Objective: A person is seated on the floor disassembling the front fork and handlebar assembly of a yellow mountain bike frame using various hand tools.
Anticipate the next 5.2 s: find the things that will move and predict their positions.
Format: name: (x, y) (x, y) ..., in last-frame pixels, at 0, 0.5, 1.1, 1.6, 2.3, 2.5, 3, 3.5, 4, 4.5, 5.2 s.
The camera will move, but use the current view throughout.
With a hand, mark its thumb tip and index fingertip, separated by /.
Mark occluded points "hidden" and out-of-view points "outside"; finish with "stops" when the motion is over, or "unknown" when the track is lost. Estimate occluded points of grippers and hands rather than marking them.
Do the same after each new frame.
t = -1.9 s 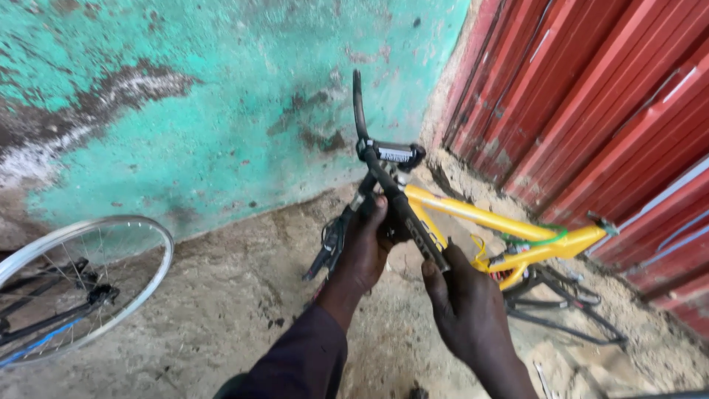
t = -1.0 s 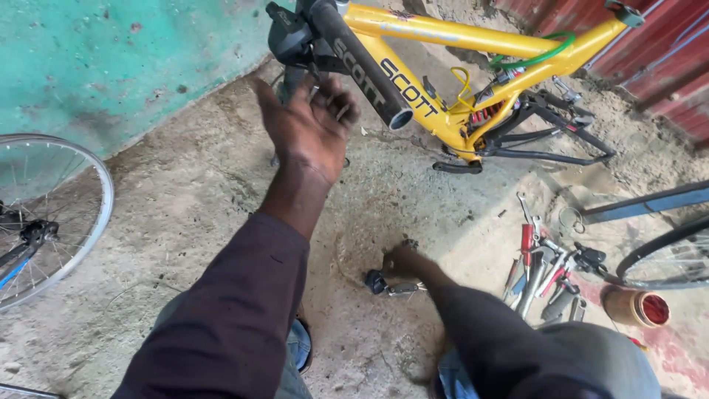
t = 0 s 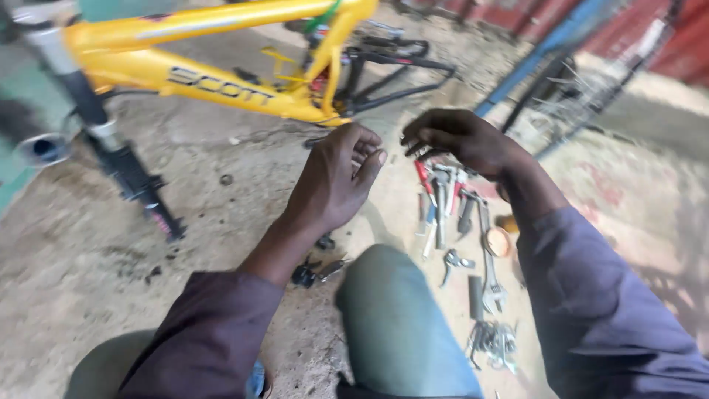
black brake lever: (454, 264) (454, 264) (454, 264) (450, 236) (442, 177) (375, 125) (246, 133) (262, 97) (234, 192) (193, 215) (191, 199)
left hand: (377, 156)/(374, 146) (523, 228)/(511, 215) (484, 197)/(471, 193) (514, 228)/(503, 225) (420, 149)/(423, 147) (342, 127)/(349, 124) (203, 104)/(232, 125) (211, 139)/(227, 111) (212, 178)/(224, 180) (108, 193)/(156, 221) (191, 274)/(129, 179)
right hand: (420, 135)/(411, 135) (469, 276)/(474, 276) (455, 271)/(456, 272) (433, 285)/(436, 289) (453, 183)/(442, 191) (409, 124)/(392, 129) (269, 143)/(244, 129) (274, 122)/(242, 68) (281, 124)/(252, 169) (232, 187)/(207, 174) (250, 155)/(244, 162)

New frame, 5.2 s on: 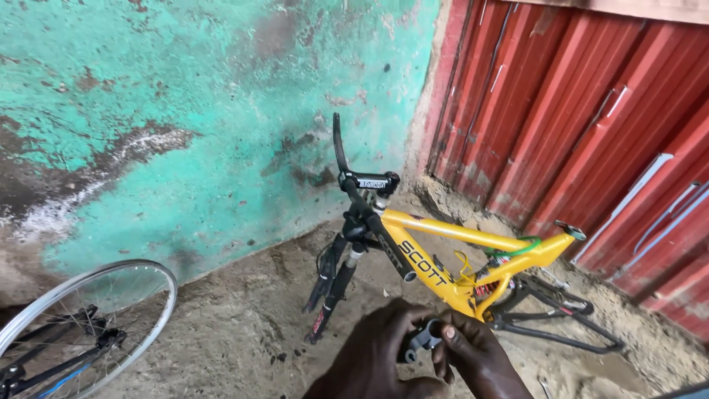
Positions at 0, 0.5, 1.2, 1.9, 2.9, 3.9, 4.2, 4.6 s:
black brake lever: (421, 338) (421, 303) (443, 297) (419, 325) (393, 347) outside outside outside
left hand: (437, 377)/(430, 318) (429, 320)/(418, 283) (450, 334)/(461, 307) (417, 318)/(417, 326) (394, 344)/(388, 343) outside outside outside
right hand: (446, 331)/(436, 332) (445, 329)/(431, 352) (465, 318)/(449, 317) (441, 337)/(436, 323) (404, 383)/(419, 375) outside outside outside

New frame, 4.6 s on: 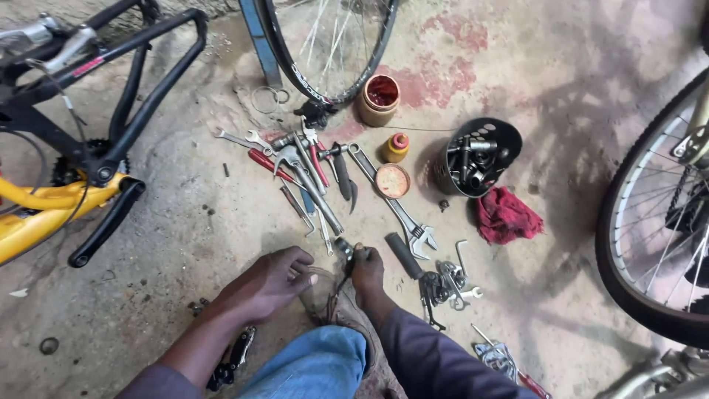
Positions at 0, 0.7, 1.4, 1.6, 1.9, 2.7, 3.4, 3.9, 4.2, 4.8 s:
black brake lever: (345, 257) (350, 235) hidden hidden hidden hidden hidden hidden hidden hidden
left hand: (313, 279)/(309, 266) (224, 250)/(227, 236) unknown
right hand: (359, 245)/(354, 254) (356, 265)/(353, 262) unknown

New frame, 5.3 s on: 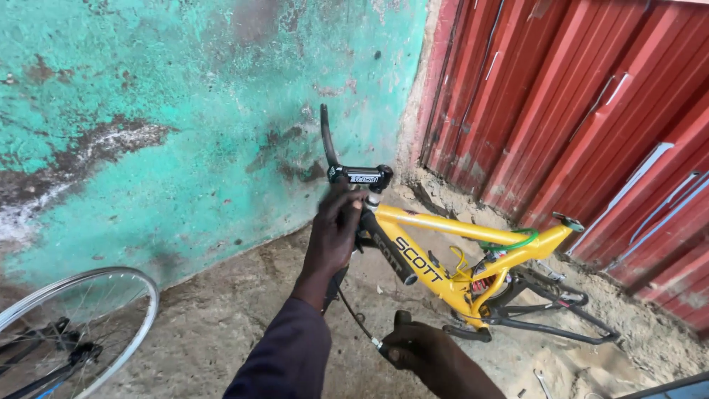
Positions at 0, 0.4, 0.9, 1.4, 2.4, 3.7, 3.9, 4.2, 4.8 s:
black brake lever with cable: (394, 344) (416, 312) (418, 304) (412, 303) (404, 300) (430, 282) (424, 280) (420, 278) (427, 278)
left hand: (353, 204)/(353, 194) (358, 198)/(366, 189) (361, 200)/(367, 192) (357, 204)/(371, 188) (359, 208)/(357, 212) (362, 208)/(363, 208) (362, 209)/(363, 209) (358, 208)/(361, 210) (360, 230)/(369, 226)
right hand: (394, 353)/(389, 349) (419, 314)/(424, 287) (431, 303)/(439, 298) (438, 294)/(434, 291) (423, 293)/(426, 284) (434, 299)/(453, 271) (424, 294)/(443, 265) (418, 288)/(423, 274) (420, 297)/(413, 279)

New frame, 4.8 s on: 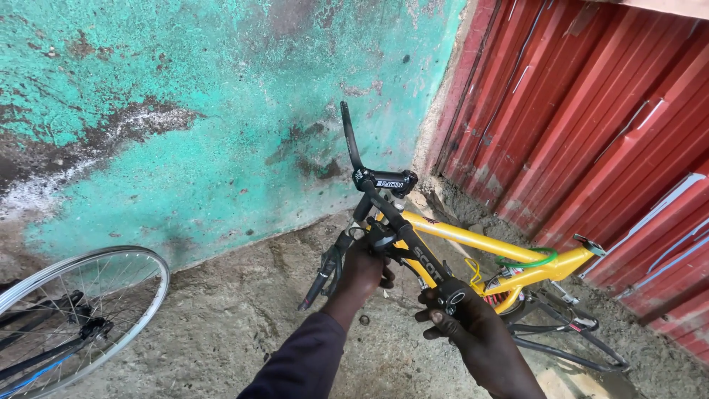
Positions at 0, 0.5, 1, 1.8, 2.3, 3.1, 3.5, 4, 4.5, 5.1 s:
left hand: (378, 242)/(387, 239) (380, 249)/(370, 225) (376, 231)/(379, 229) (385, 234)/(397, 238) (389, 225)/(397, 242) (354, 217)/(382, 236) (373, 225)/(382, 242) (375, 230)/(389, 238) (380, 227)/(392, 232) (382, 230)/(392, 242)
right hand: (437, 318)/(430, 298) (433, 318)/(432, 306) (456, 304)/(461, 293) (461, 316)/(460, 295) (459, 316)/(460, 300) (428, 314)/(429, 298) (429, 314)/(431, 297) (429, 319)/(438, 302) (437, 311)/(452, 295) (451, 315)/(459, 293)

